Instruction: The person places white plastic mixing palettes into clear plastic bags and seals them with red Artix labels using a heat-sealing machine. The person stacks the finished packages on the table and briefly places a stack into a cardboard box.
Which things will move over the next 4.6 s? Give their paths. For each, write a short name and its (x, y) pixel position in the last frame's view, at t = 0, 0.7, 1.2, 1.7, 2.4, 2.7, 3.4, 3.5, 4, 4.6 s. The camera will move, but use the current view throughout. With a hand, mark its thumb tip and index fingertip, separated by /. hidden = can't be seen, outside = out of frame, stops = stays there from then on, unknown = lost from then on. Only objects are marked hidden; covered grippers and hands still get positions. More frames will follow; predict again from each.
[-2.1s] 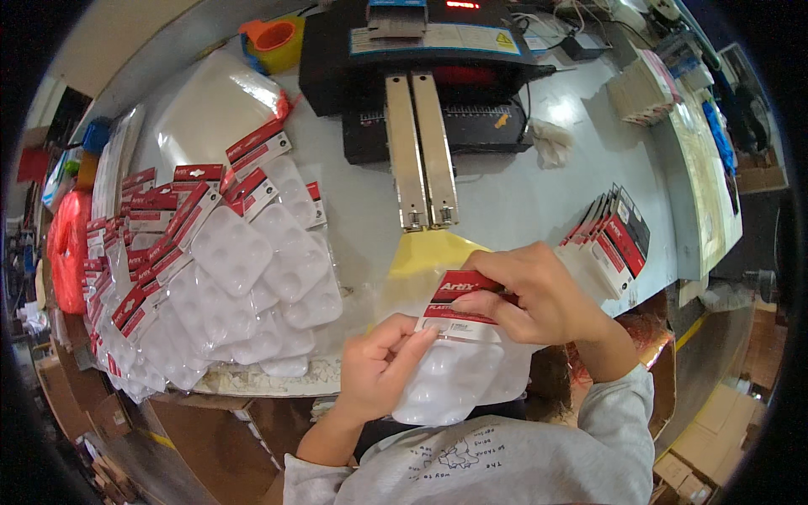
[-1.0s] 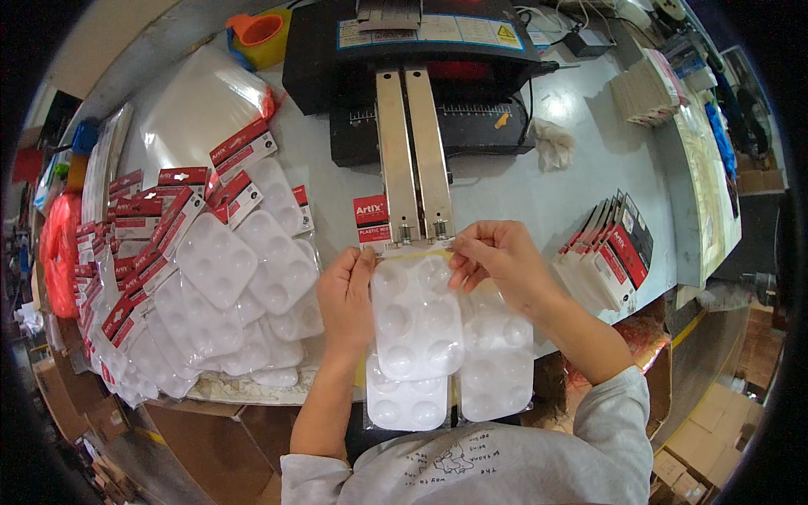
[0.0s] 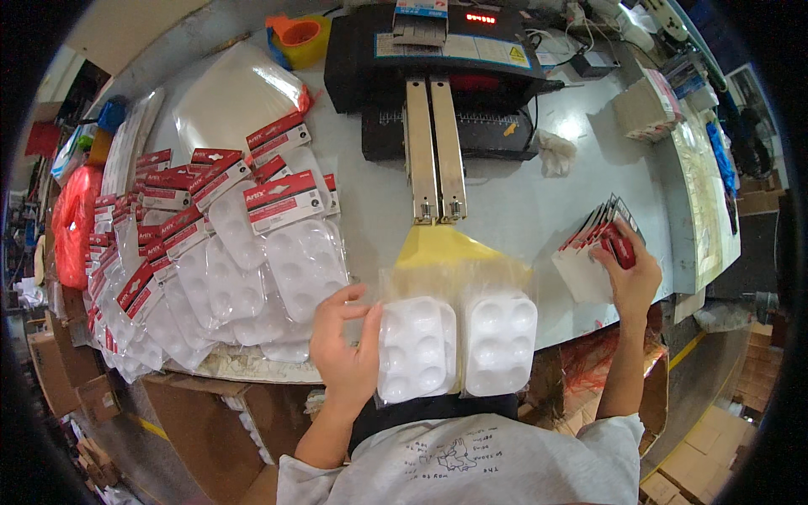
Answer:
packaged white palette with red label: (300, 249) (300, 249) (300, 249) (300, 249) (300, 249) (253, 235) (284, 253) stops
packaged white palette with red label: (298, 158) (298, 158) (298, 158) (298, 158) (298, 158) (265, 163) (241, 183) stops
white palette in clear bag: (417, 346) (434, 352) (425, 343) (430, 313) (307, 281) (303, 271) (359, 267) stops
red Artix header card: (617, 246) (467, 294) (428, 268) (421, 234) (288, 208) (290, 206) (355, 211) stops
white palette in clear bag: hidden hidden hidden hidden (424, 350) (424, 350) (425, 351) (424, 349) (432, 366) (424, 355)
red Artix header card: hidden hidden hidden hidden hidden hidden (623, 256) (619, 254) (457, 296) (426, 275)
left hand: (378, 309)/(365, 310) (429, 323)/(430, 322) (369, 294)/(382, 297) (385, 249)/(386, 264) (298, 227)/(263, 206) (318, 259)/(290, 214) (389, 312)/(371, 310) (391, 311)/(373, 310) (412, 322)/(415, 320) (381, 296)/(389, 306)
right hand: (597, 252)/(620, 215) (440, 309)/(471, 285) (483, 300)/(475, 307) (470, 250)/(466, 264) (604, 253)/(634, 208) (595, 276)/(633, 215) (605, 264)/(630, 228) (604, 265)/(629, 236) (443, 314)/(460, 282) (478, 305)/(476, 314)

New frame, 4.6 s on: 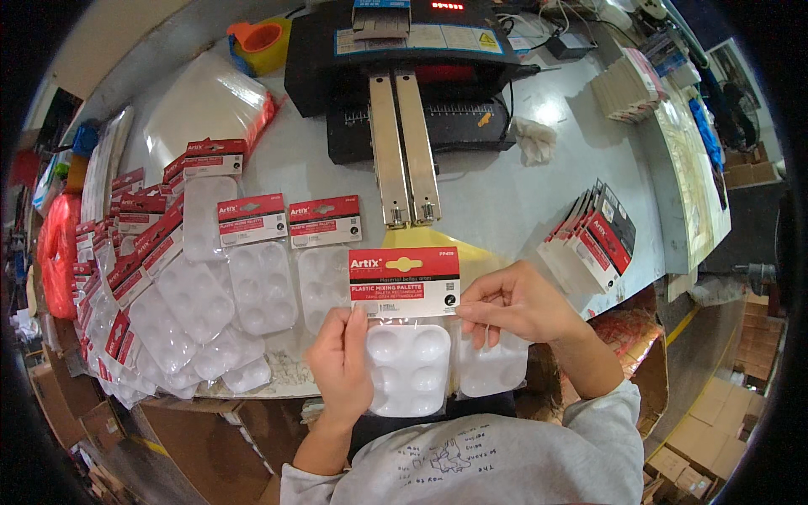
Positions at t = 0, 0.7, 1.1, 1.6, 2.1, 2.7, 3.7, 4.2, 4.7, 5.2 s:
white palette in clear bag: (408, 366) (408, 296) (267, 314) stops
red Artix header card: (404, 282) (377, 213) (249, 245) stops
white palette in clear bag: hidden (490, 338) (490, 338) (458, 375) (439, 370) (410, 324) (306, 309) stops
red Artix header card: hidden hidden (602, 238) (519, 301) (458, 305) (397, 246) (292, 241) stops
white palette in clear bag: hidden hidden hidden hidden hidden hidden (410, 355) (422, 384) (411, 363) (411, 305)
red Artix header card: hidden hidden hidden hidden hidden hidden (614, 233) (450, 316) (411, 288) (388, 227)
left hand: (358, 307)/(369, 316) (346, 242)/(350, 257) (441, 299)/(413, 286) (435, 334)/(436, 327) (405, 330)/(408, 336) (359, 262)/(362, 281) (367, 313)/(361, 313) (413, 341)/(411, 341) (365, 311)/(376, 316) (357, 247)/(358, 268)
right hand: (461, 309)/(460, 318) (457, 230)/(454, 229) (585, 265)/(618, 204) (520, 316)/(527, 265) (458, 313)/(467, 283) (448, 259)/(447, 276) (600, 234)/(618, 203) (436, 334)/(449, 303) (468, 311)/(467, 312) (447, 242)/(447, 257)

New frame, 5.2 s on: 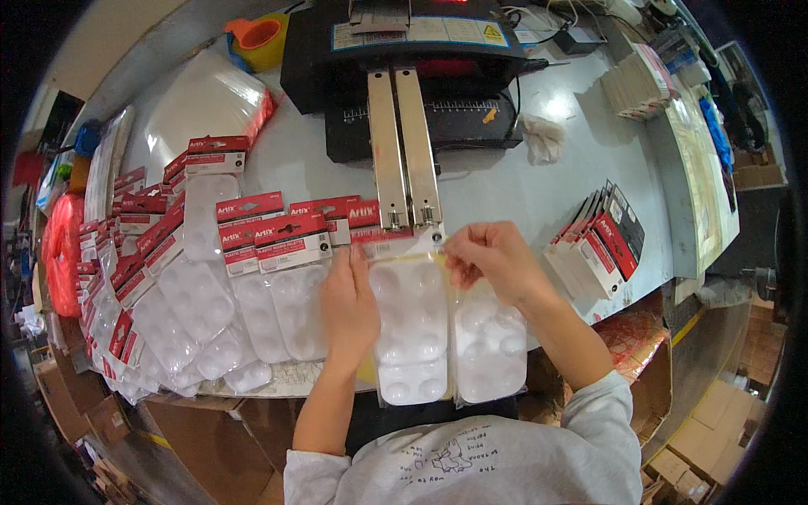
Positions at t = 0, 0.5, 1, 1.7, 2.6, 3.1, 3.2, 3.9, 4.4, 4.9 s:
white palette in clear bag: (410, 311) (412, 298) (280, 313) (280, 313) (280, 313) (280, 313) (280, 313) hidden hidden hidden
red Artix header card: (389, 229) (379, 213) (263, 244) (263, 244) (263, 244) (263, 244) (263, 244) hidden hidden hidden
white palette in clear bag: hidden hidden (412, 356) (427, 390) (409, 367) (409, 297) (410, 297) (261, 304) stops
red Artix header card: hidden hidden (614, 251) (455, 327) (407, 288) (374, 215) (375, 214) (232, 234) stops
white palette in clear bag: hidden hidden (494, 356) (494, 356) (494, 356) (494, 356) (494, 356) (500, 356) (441, 390) (412, 369)
red Artix header card: hidden hidden hidden hidden hidden hidden hidden (620, 236) (477, 314) (413, 290)
left hand: (357, 248)/(359, 269) (354, 229)/(362, 251) (318, 302)/(302, 297) (407, 356)/(408, 352) (361, 321)/(373, 324) (359, 237)/(365, 253) (359, 238)/(364, 253) (458, 307)/(444, 305) (425, 338)/(427, 339) (367, 317)/(376, 320)
right hand: (450, 244)/(450, 260) (444, 223)/(442, 237) (595, 272)/(632, 210) (455, 349)/(465, 315) (471, 315)/(467, 322) (448, 228)/(446, 240) (444, 228)/(440, 236) (599, 246)/(626, 205) (466, 333)/(478, 300) (472, 317)/(475, 308)

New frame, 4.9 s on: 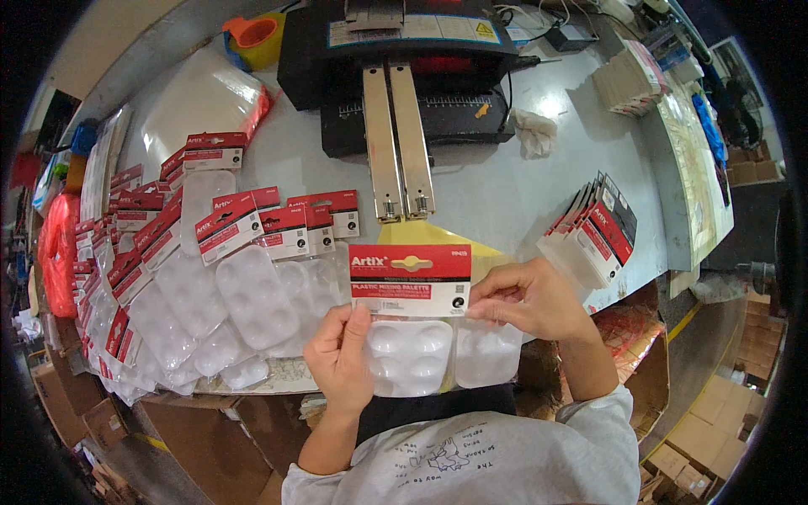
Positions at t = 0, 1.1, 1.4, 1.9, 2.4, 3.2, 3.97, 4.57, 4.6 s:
white palette in clear bag: (409, 357) (410, 287) (266, 303) (251, 288) (251, 288) (251, 288) hidden hidden hidden
red Artix header card: (409, 280) (376, 202) (237, 226) (198, 240) stops
white palette in clear bag: hidden (426, 367) (426, 367) (393, 346) (410, 382) (412, 333) (277, 318) (270, 318) (270, 318)
red Artix header card: hidden hidden (601, 235) (610, 229) (441, 309) (398, 248) (229, 254) (222, 258) (222, 258)
white palette in clear bag: hidden hidden hidden hidden hidden hidden (413, 347) (439, 343) (439, 354)
red Artix header card: hidden hidden hidden hidden hidden hidden (598, 228) (618, 217) (617, 222)
left hand: (363, 308)/(372, 312) (355, 228)/(360, 243) (235, 255)/(218, 248) (356, 314)/(356, 311) (399, 332)/(397, 332) (357, 272)/(362, 291) (290, 279)/(260, 266) (403, 303)/(405, 298) (400, 308)/(407, 303)
right hand: (467, 307)/(471, 298) (441, 221)/(437, 232) (570, 247)/(608, 182) (589, 240)/(614, 205) (431, 325)/(444, 294) (451, 260)/(449, 274) (580, 251)/(619, 180) (599, 222)/(615, 191) (597, 227)/(612, 196)

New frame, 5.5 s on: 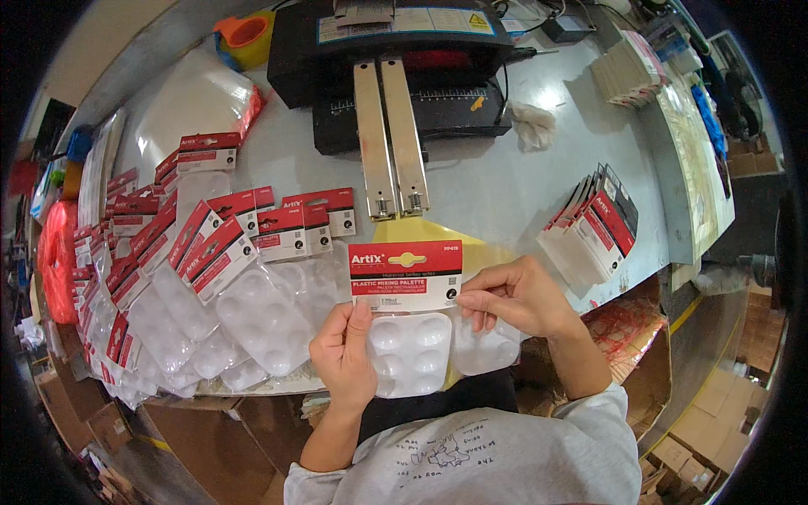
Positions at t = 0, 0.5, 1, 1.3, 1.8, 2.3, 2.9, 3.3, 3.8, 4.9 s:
white palette in clear bag: (409, 353) (404, 286) (256, 339) (266, 317) stops
red Artix header card: (405, 275) (365, 203) (205, 264) (228, 249) stops
white palette in clear bag: hidden (410, 358) (410, 358) (410, 350) (415, 373) (412, 366) (411, 340) (400, 287) (402, 288) (217, 322)
red Artix header card: hidden hidden (611, 227) (616, 223) (445, 294) (429, 298) (396, 257) (360, 202) (364, 201) (180, 250)
white palette in clear bag: hidden hidden hidden hidden hidden hidden hidden (408, 365) (408, 365) (439, 356)
left hand: (358, 307)/(372, 313) (348, 228)/(357, 242) (205, 294)/(197, 296) (368, 316)/(353, 311) (392, 337)/(389, 331) (382, 323)/(387, 326) (359, 287)/(367, 297) (345, 227)/(354, 248) (345, 229)/(354, 247) (409, 312)/(411, 311)
right hand: (464, 300)/(463, 302) (439, 214)/(435, 227) (586, 236)/(628, 172) (590, 239)/(617, 184) (442, 323)/(450, 270) (440, 318)/(451, 280) (454, 276)/(450, 284) (440, 222)/(433, 228) (439, 222)/(435, 227) (574, 256)/(583, 216)

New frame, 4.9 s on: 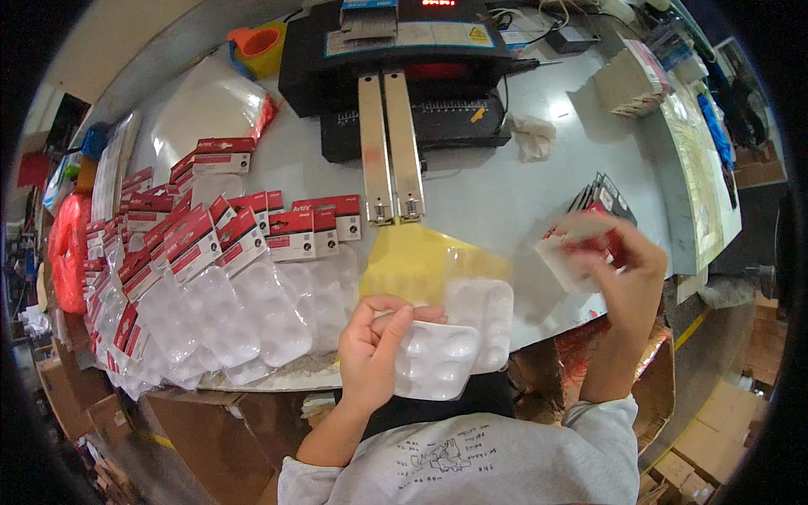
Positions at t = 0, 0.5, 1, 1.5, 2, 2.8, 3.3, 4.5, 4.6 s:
white palette in clear bag: (434, 359) (434, 368) (405, 352) (401, 288) (400, 314) (275, 308) stops
red Artix header card: (578, 247) (445, 308) (399, 279) (369, 211) (394, 235) (253, 235) stops
white palette in clear bag: hidden hidden hidden (404, 358) (402, 351) (399, 340) (417, 360) (400, 309) (398, 287)
red Artix header card: hidden hidden hidden hidden hidden (599, 236) (437, 290) (385, 240) (365, 212)
left hand: (405, 313)/(408, 313) (411, 327)/(414, 332) (357, 306)/(371, 317) (347, 232)/(359, 252) (353, 266)/(360, 277) (370, 310)/(358, 306) (393, 323)/(393, 315) (347, 260)/(357, 276) (348, 241)/(356, 259)
right hand: (566, 262)/(576, 224) (435, 319)/(444, 292) (457, 302)/(452, 310) (440, 226)/(436, 239) (517, 227)/(549, 184) (578, 250)/(593, 214) (429, 316)/(441, 270) (436, 249)/(436, 265) (437, 229)/(432, 242)

